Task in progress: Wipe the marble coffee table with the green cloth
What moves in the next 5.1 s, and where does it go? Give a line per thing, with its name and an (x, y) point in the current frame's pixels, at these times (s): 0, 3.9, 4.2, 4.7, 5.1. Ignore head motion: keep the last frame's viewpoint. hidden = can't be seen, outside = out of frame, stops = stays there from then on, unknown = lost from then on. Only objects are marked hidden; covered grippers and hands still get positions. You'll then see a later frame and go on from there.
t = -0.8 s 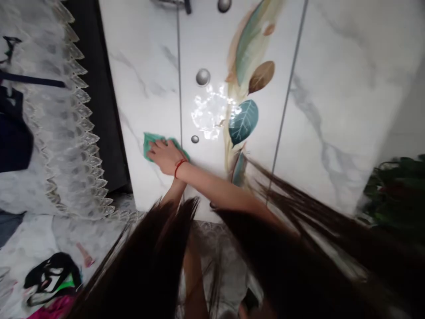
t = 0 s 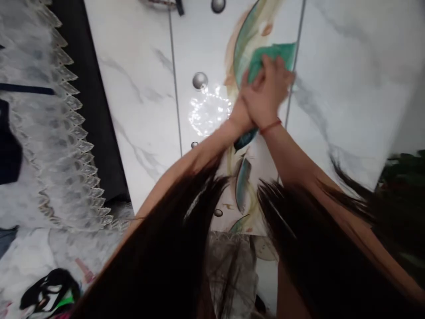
green cloth: (271, 62) hidden hidden (278, 173) (277, 183)

